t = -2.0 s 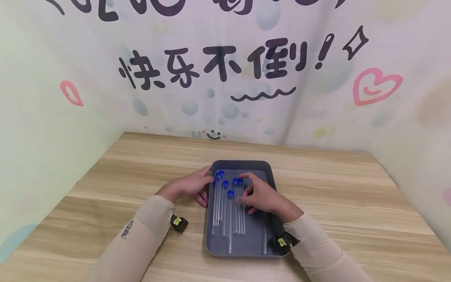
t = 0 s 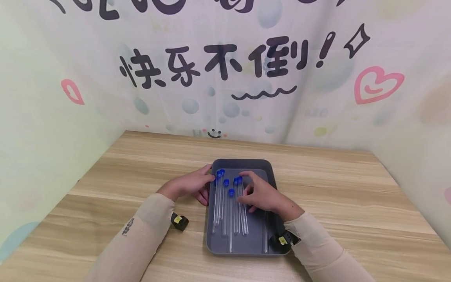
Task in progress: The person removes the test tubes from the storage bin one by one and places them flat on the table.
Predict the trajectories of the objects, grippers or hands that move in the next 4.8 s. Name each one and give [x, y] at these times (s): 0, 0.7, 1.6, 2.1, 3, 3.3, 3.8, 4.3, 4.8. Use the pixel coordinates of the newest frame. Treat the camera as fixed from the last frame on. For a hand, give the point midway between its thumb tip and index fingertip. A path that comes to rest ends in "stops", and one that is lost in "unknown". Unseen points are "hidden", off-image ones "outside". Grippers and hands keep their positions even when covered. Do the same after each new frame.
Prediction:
clear test tube with blue cap: [242, 205] [244, 204] [246, 196] [256, 188] [277, 185] [281, 183] [287, 182] [286, 187] [289, 193]
right hand: [238, 186] [239, 184] [241, 176] [248, 168] [273, 165] [277, 163] [282, 164] [282, 169] [282, 176]

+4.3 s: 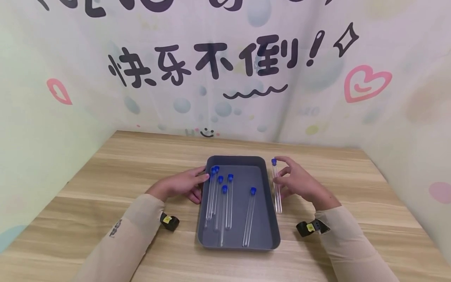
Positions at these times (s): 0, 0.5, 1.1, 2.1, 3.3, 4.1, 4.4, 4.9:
clear test tube with blue cap: [276, 186] [280, 192] [279, 195] [275, 194] stops
right hand: [274, 168] [274, 175] [275, 177] [274, 171] [244, 164] [226, 168] [226, 169] [226, 173]

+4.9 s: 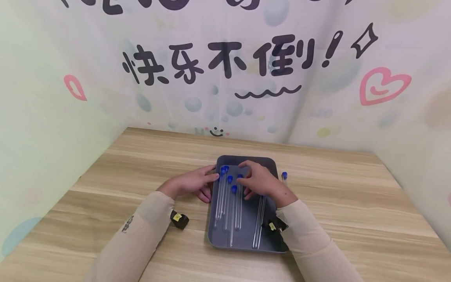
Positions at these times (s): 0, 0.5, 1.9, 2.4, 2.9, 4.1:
clear test tube with blue cap: [239, 202] [239, 202] [240, 200] [240, 199] [242, 192] [255, 180]
right hand: [236, 173] [237, 177] [234, 180] [235, 179] [238, 173] [252, 159]

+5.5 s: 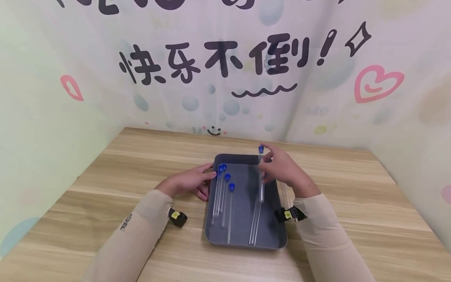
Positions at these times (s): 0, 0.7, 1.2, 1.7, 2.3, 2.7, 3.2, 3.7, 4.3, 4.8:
clear test tube with blue cap: [261, 174] [276, 177] [284, 183] [289, 183] [293, 188] [294, 190] [294, 194] stops
right hand: [259, 153] [275, 155] [282, 161] [286, 163] [289, 167] [289, 170] [288, 175] [288, 176] [288, 176] [288, 171]

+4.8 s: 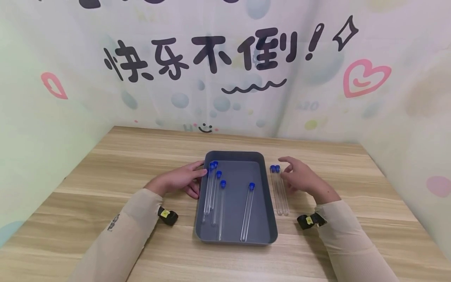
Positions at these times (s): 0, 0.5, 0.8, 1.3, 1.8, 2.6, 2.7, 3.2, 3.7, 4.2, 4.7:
right hand: [279, 167] [274, 165] [267, 164] [251, 162] [234, 166] [233, 174] stops

